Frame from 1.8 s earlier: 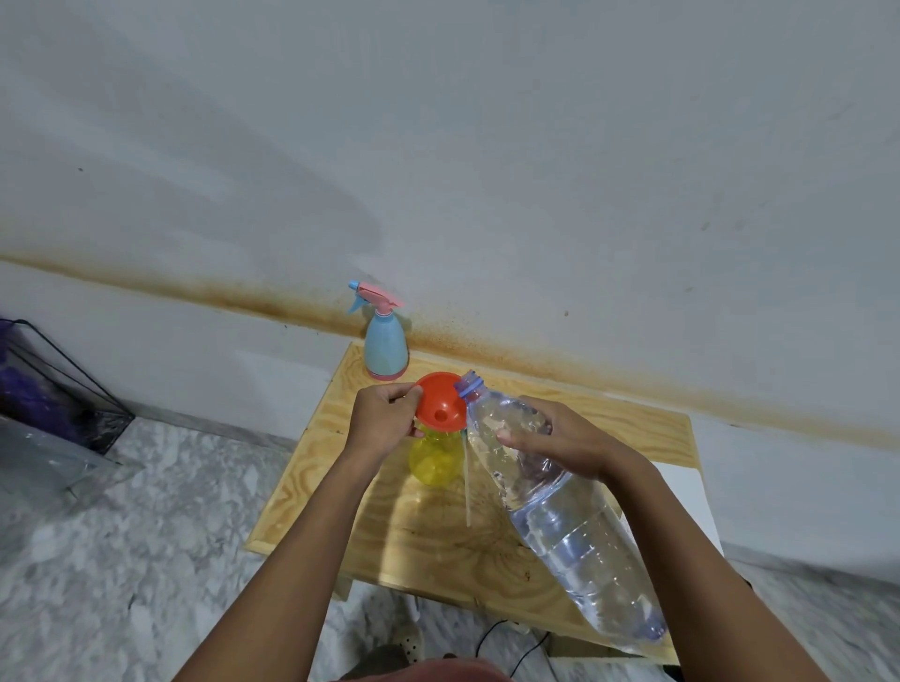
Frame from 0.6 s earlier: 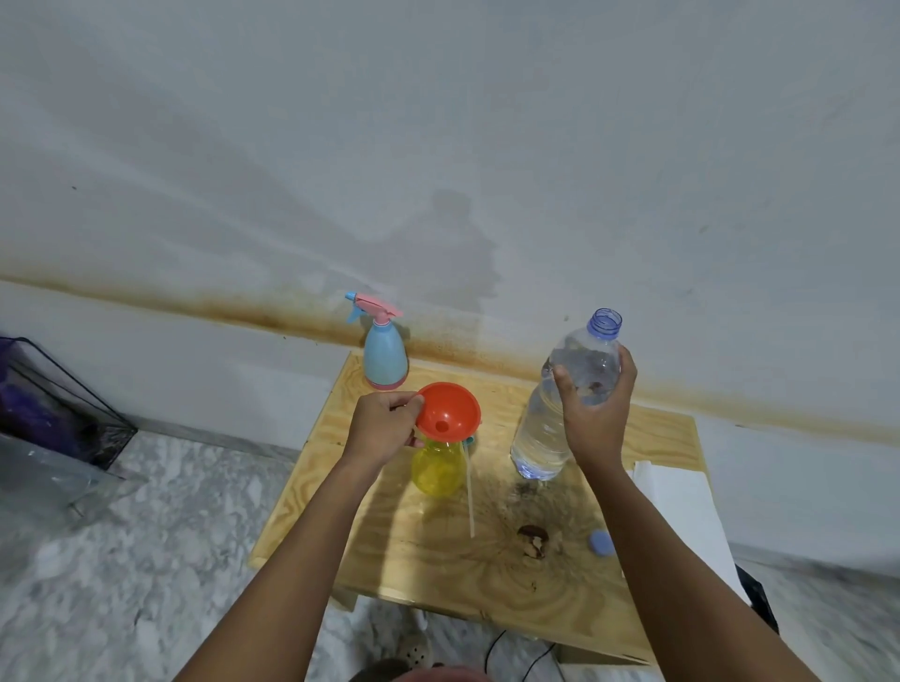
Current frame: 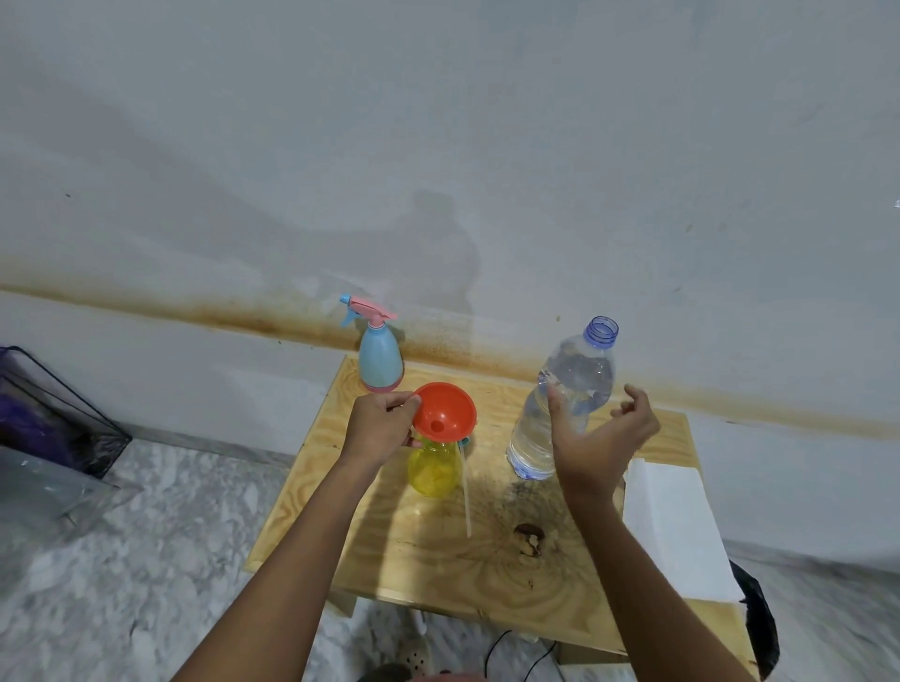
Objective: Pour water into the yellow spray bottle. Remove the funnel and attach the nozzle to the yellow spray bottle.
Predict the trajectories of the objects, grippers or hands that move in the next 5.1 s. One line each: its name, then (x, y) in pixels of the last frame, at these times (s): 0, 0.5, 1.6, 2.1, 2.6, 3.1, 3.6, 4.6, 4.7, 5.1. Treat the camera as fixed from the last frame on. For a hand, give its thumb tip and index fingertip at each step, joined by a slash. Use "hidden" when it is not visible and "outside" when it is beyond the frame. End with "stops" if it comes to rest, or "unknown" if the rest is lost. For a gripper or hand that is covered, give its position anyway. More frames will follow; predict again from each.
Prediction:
red plastic funnel: (443, 412) (441, 411) (507, 472) (508, 500) stops
yellow spray bottle: (433, 468) (433, 468) (432, 455) (430, 455) (421, 451) (419, 449) (414, 428) (429, 412) (429, 411) (433, 405)
pink and blue spray nozzle with tube: (465, 442) (465, 442) (465, 442) (465, 442) (451, 415) (448, 406) (484, 285) (449, 311) (448, 313) (450, 304)
left hand: (416, 396)/(419, 394) (411, 396)/(419, 399) (447, 455)/(441, 421) (451, 471)/(434, 418) (436, 470)/(431, 428) (440, 469)/(425, 426) (433, 454)/(422, 410) (456, 417)/(445, 377) (458, 415)/(446, 374) (462, 408)/(448, 359)
right hand: (551, 388)/(620, 387) (464, 411)/(466, 415) (534, 491)/(531, 499) (540, 511)/(536, 502) (457, 433)/(466, 427) (453, 428)/(458, 440) (482, 317)/(476, 308) (444, 341)/(439, 329) (441, 342)/(442, 330) (438, 339)/(441, 320)

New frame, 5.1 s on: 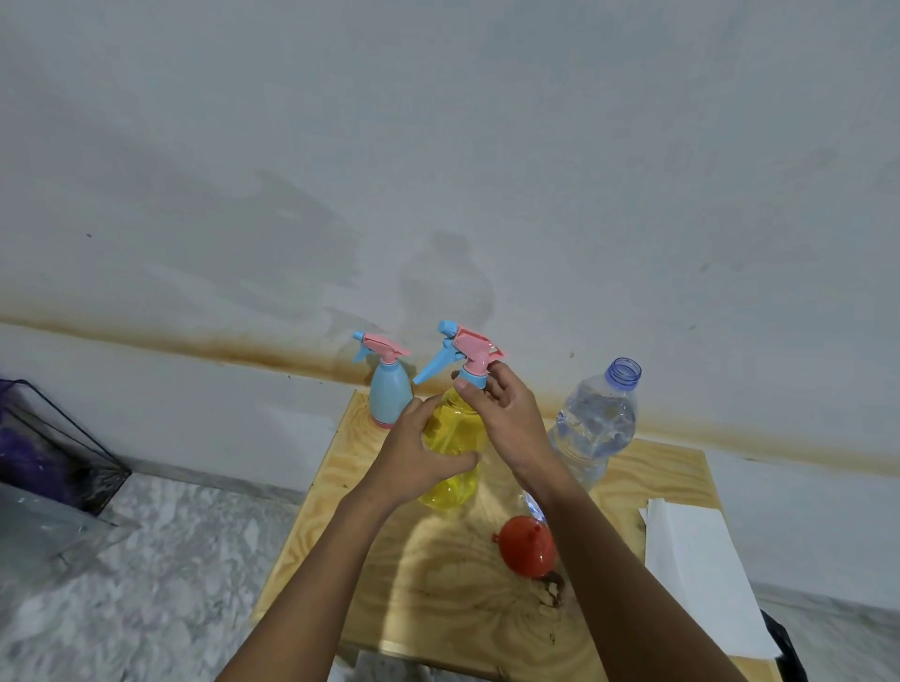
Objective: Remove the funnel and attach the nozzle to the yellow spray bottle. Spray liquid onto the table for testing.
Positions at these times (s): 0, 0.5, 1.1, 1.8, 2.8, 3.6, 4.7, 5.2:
yellow spray bottle: (451, 449) (455, 442) (458, 438) (465, 440) (463, 438) (469, 507) (485, 528) (482, 521)
pink and blue spray nozzle with tube: (471, 347) (476, 332) (488, 335) (478, 340) (463, 339) (446, 395) (423, 445) (430, 435)
left hand: (481, 451)/(466, 400) (483, 442)/(470, 389) (484, 441)/(471, 382) (494, 440)/(479, 384) (487, 444)/(469, 389) (407, 490)/(379, 467) (402, 512)/(363, 487) (402, 513)/(368, 490)
right hand: (456, 380)/(459, 361) (460, 372)/(469, 355) (458, 372)/(472, 355) (464, 367)/(460, 356) (462, 370)/(460, 362) (429, 399)/(414, 396) (403, 454)/(405, 463) (411, 438)/(411, 446)

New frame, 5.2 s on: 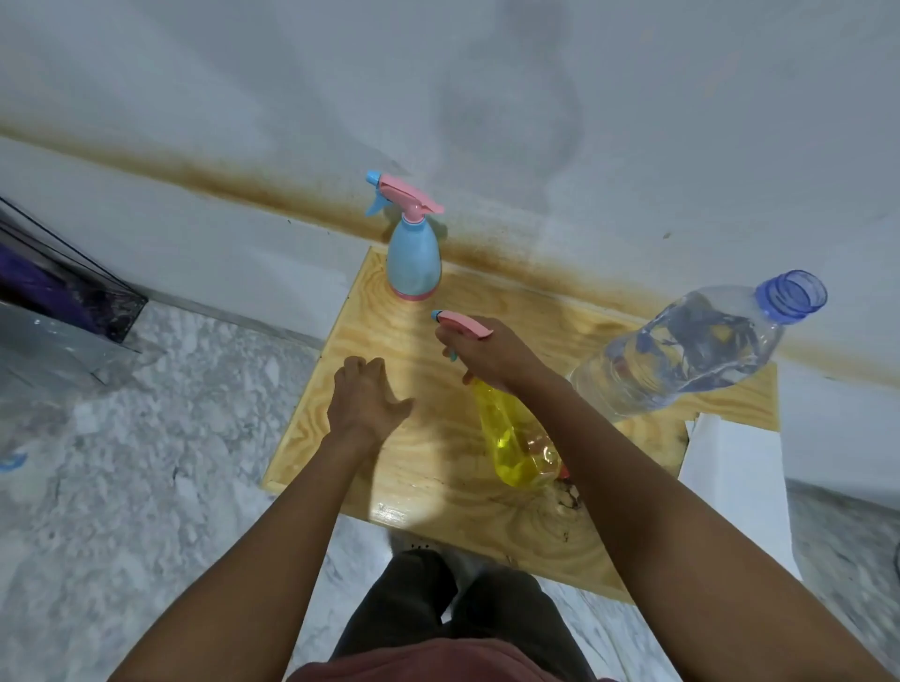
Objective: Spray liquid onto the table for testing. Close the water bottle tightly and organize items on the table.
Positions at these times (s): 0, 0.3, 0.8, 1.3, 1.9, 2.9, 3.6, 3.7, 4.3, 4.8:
yellow spray bottle: (515, 432) (489, 395) (479, 296) (482, 270) (478, 278) (489, 280) stops
pink and blue spray nozzle with tube: (463, 326) (487, 303) (498, 224) (495, 206) (490, 213) stops
blue bottle cap: hidden hidden hidden hidden hidden (649, 500) (849, 345) (877, 314) (807, 290) (798, 288)
left hand: (421, 401)/(384, 370) (489, 429)/(467, 350) (499, 319)/(471, 272) (502, 290)/(482, 256) (505, 298)/(472, 257) (797, 354)/(740, 300) (787, 354)/(748, 288) (787, 353)/(751, 284) (793, 353)/(760, 283) (787, 350)/(742, 276)
right hand: (439, 327)/(436, 333) (456, 305)/(454, 302) (490, 261)/(505, 250) (491, 238)/(507, 227) (518, 275)/(525, 257) (648, 508)/(652, 477) (829, 364)/(849, 332) (856, 338)/(875, 296) (805, 308)/(797, 265) (798, 304)/(781, 257)

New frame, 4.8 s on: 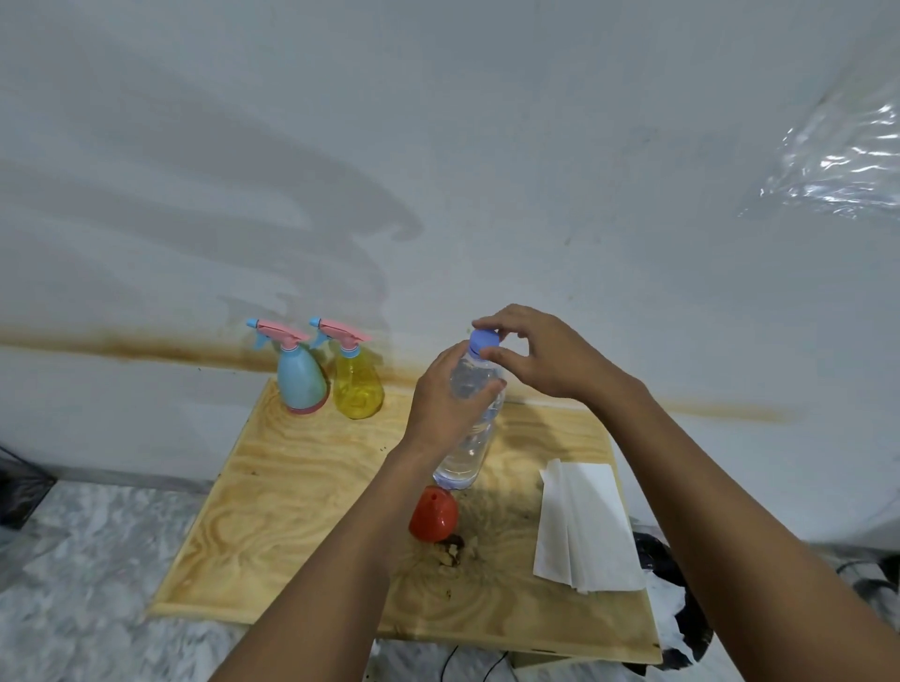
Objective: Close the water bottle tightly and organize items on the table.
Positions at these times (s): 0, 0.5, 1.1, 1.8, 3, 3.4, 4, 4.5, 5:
large clear plastic water bottle: (470, 413) (469, 413) (469, 414) (466, 414) (466, 404) (476, 359) (484, 348) stops
red plastic funnel: (435, 515) (435, 515) (435, 515) (435, 515) (410, 494) (419, 415) (423, 409) (417, 409) (411, 412)
blue bottle cap: (484, 340) (481, 339) (482, 339) (477, 344) (481, 339) (493, 288) stops
left hand: (503, 380)/(477, 342) (500, 377)/(475, 341) (498, 382)/(482, 348) (501, 389)/(472, 334) (409, 472)/(400, 470) (416, 392)/(407, 391) (423, 401)/(416, 392) (420, 418)/(405, 398) (457, 506)/(437, 465)
right hand: (482, 348)/(474, 325) (475, 343)/(467, 325) (467, 340)/(469, 324) (486, 343)/(484, 324) (442, 412)/(479, 375) (453, 361)/(492, 334) (459, 349)/(500, 327) (454, 351)/(505, 324) (497, 450)/(515, 429)

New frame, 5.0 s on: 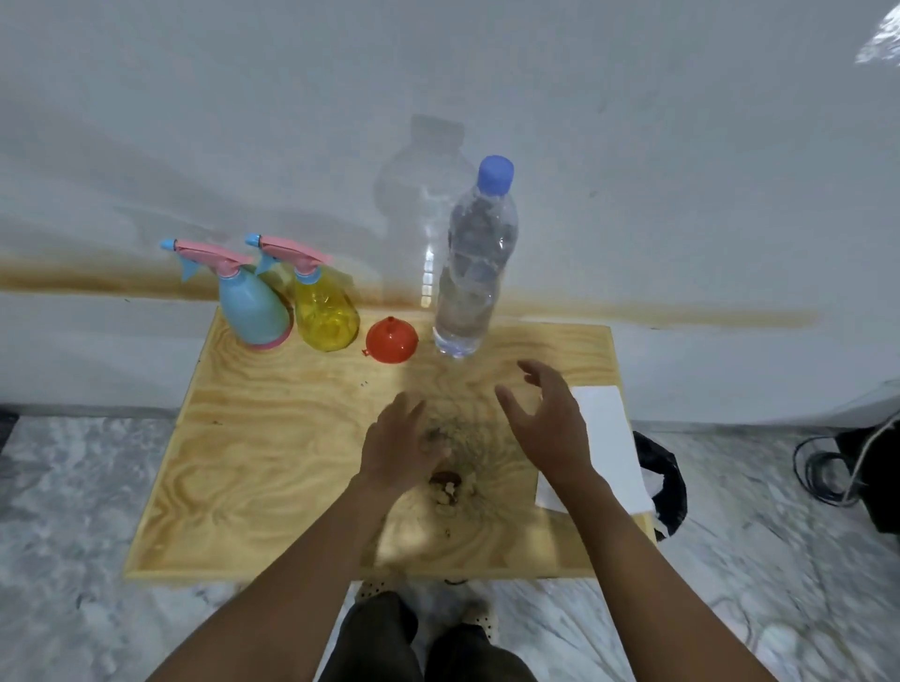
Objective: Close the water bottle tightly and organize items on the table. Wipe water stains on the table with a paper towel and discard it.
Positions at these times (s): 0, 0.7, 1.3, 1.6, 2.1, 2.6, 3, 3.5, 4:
white paper towel sheet: (602, 443) (602, 443) (592, 439) (586, 431) (596, 410) (632, 396) (637, 376) (631, 383) (656, 399)
left hand: (452, 444)/(426, 399) (509, 488)/(480, 440) (510, 489)/(480, 436) (511, 488)/(480, 437) (510, 488)/(481, 437) (512, 488)/(481, 437) (510, 488)/(481, 438) (583, 466)/(550, 457) (595, 457)/(589, 457)
right hand: (497, 388)/(518, 361) (565, 461)/(582, 445) (563, 454)/(565, 456) (572, 449)/(572, 450) (606, 417)/(605, 418) (673, 362)/(672, 368) (693, 347)/(690, 352) (690, 359)/(686, 364) (725, 366)/(722, 372)

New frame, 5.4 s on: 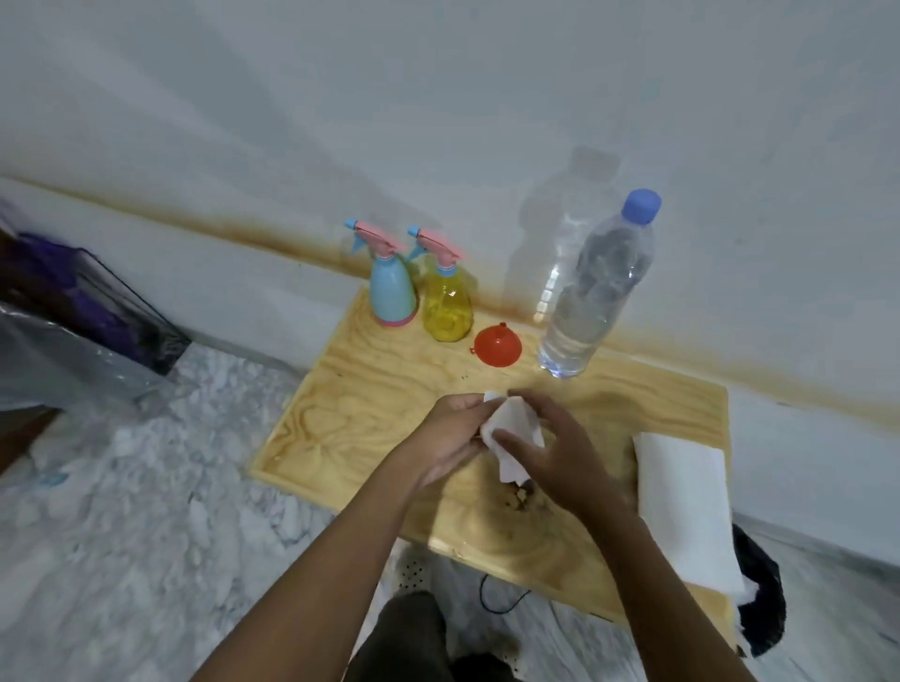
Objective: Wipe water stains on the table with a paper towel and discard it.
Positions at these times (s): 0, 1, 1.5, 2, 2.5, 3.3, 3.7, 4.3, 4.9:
white paper towel sheet: (512, 433) (404, 360) (366, 378) (353, 361) (411, 344) (387, 368) (390, 401) (591, 465) (802, 574)
left hand: (501, 402)/(515, 414) (345, 412)/(322, 363) (347, 412)/(323, 362) (346, 412)/(324, 363) (346, 412)/(324, 364) (349, 414)/(323, 364) (351, 415)/(325, 367) (521, 448)/(518, 427) (729, 546)/(717, 492)
right hand: (495, 431)/(509, 399) (398, 370)/(400, 353) (388, 401)/(360, 387) (367, 384)/(342, 367) (415, 363)/(399, 339) (389, 387)/(373, 368) (405, 408)/(385, 397) (617, 478)/(595, 460) (803, 579)/(805, 559)

